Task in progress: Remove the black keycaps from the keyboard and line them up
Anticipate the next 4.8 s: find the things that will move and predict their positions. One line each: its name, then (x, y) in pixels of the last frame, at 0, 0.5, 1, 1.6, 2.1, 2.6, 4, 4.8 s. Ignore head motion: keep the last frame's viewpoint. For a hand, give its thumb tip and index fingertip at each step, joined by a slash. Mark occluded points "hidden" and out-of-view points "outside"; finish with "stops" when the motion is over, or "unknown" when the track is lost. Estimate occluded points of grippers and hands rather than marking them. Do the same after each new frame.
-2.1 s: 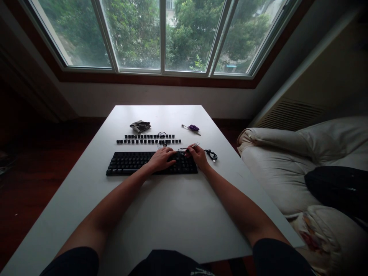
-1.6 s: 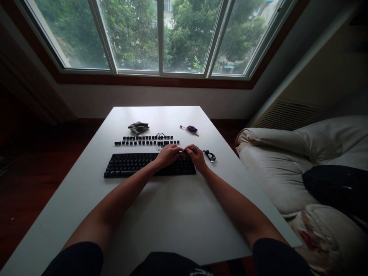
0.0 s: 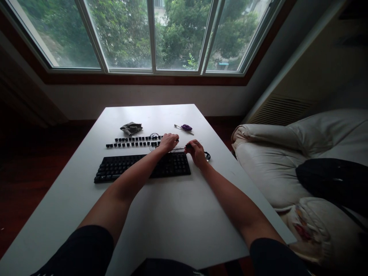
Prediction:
keycap puller: (188, 146) (187, 147) (186, 142) (181, 146) (179, 151) (184, 149) (188, 148) (190, 147)
black keycap: hidden hidden hidden hidden hidden hidden (174, 149) (181, 140)
left hand: (178, 142)/(179, 140) (177, 143)/(178, 140) (173, 143)/(174, 142) (174, 154)/(175, 153) (173, 154)/(176, 152) (176, 158)/(179, 155) (173, 147)/(175, 148) (181, 141)/(182, 141)
right hand: (191, 142)/(190, 144) (189, 142)/(188, 145) (186, 142)/(187, 140) (181, 146)/(179, 144) (179, 153)/(177, 153) (182, 148)/(182, 151) (188, 144)/(186, 148) (190, 145)/(188, 148)

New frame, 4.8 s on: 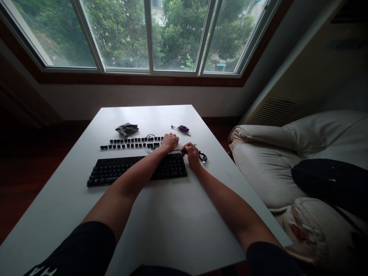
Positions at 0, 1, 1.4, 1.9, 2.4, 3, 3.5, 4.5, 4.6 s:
keycap puller: (186, 149) (181, 148) (176, 152) (182, 151) (176, 152) (182, 151) (185, 148) (185, 151) (186, 151)
left hand: (178, 143)/(178, 142) (174, 155)/(177, 155) (172, 157)/(176, 154) (172, 158)/(176, 155) (172, 158)/(176, 155) (172, 158)/(176, 155) (176, 157)/(179, 153) (176, 152)/(179, 155) (176, 151)/(179, 152)
right hand: (186, 146)/(184, 149) (180, 146)/(180, 149) (176, 152)/(176, 154) (181, 147)/(182, 150) (175, 153)/(177, 155) (179, 152)/(180, 153) (182, 146)/(183, 149) (183, 150)/(183, 152) (184, 149)/(184, 152)

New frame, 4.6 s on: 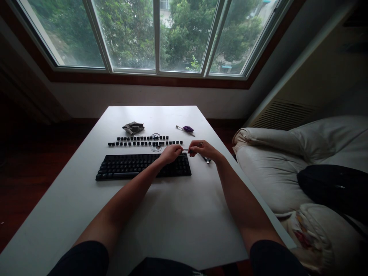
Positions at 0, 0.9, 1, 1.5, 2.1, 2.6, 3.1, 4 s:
keycap puller: (191, 150) (197, 145) (196, 146) (195, 143) (191, 144) (185, 150) (191, 150) (194, 148)
black keycap: (182, 150) (186, 142) stops
left hand: (181, 150)/(184, 152) (186, 142)/(188, 142) (187, 142)/(188, 141) (184, 144)/(185, 142) (181, 156)/(183, 153) (181, 156)/(183, 154) (181, 156)/(183, 153) (183, 155)/(188, 150)
right hand: (190, 149)/(189, 151) (195, 143)/(194, 146) (194, 143)/(194, 146) (192, 143)/(194, 142) (187, 145)/(189, 147) (185, 153)/(185, 154) (189, 151)/(188, 153) (195, 145)/(192, 147)

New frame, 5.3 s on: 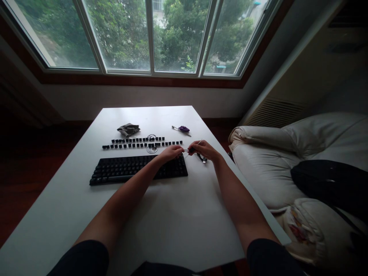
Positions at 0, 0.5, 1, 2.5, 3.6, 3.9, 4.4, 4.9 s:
keycap puller: (191, 148) (200, 146) (202, 144) (153, 146) (99, 155) (96, 156) (101, 157) (98, 160)
black keycap: (183, 151) (186, 140) (186, 142) (183, 142) stops
left hand: (182, 150)/(184, 153) (187, 142)/(188, 141) (186, 142)/(187, 140) (99, 163)/(105, 160) (95, 172)/(99, 169) (96, 170)/(99, 168) stops
right hand: (192, 145)/(189, 149) (204, 140)/(200, 143) (205, 140)/(202, 142) (155, 147)/(153, 146) (97, 155)/(95, 148) (95, 155)/(96, 152) (99, 153)/(102, 158) (95, 158)/(99, 162)

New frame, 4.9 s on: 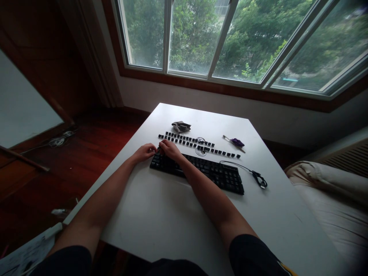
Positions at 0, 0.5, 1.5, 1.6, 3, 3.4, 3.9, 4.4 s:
right hand: (160, 143)/(160, 148) (163, 141)/(162, 145) (156, 150)/(156, 150) (156, 150)/(157, 150) (159, 145)/(160, 148) (159, 147)/(159, 149) (156, 151)/(158, 151) (161, 147)/(160, 148)

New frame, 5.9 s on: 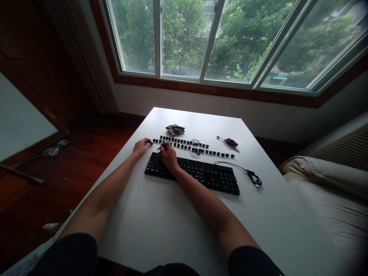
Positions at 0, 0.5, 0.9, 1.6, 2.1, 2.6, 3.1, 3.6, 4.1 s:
keycap puller: (163, 146) (166, 143) (165, 147) (166, 143) (167, 144) (164, 145) (161, 149) (157, 153) (160, 152)
left hand: (150, 144)/(151, 142) (151, 145)/(152, 142) (150, 144)/(152, 143) (157, 147)/(157, 144) (152, 146)/(155, 144) (150, 145)/(153, 142) (154, 148)/(156, 147) (155, 153)/(157, 152) (156, 153)/(157, 152)
right hand: (161, 147)/(161, 146) (166, 141)/(163, 144) (164, 146)/(165, 145) (167, 141)/(167, 141) (166, 143)/(167, 144) (163, 146)/(165, 146) (161, 148)/(161, 148) (157, 156)/(157, 155) (159, 152)/(159, 156)

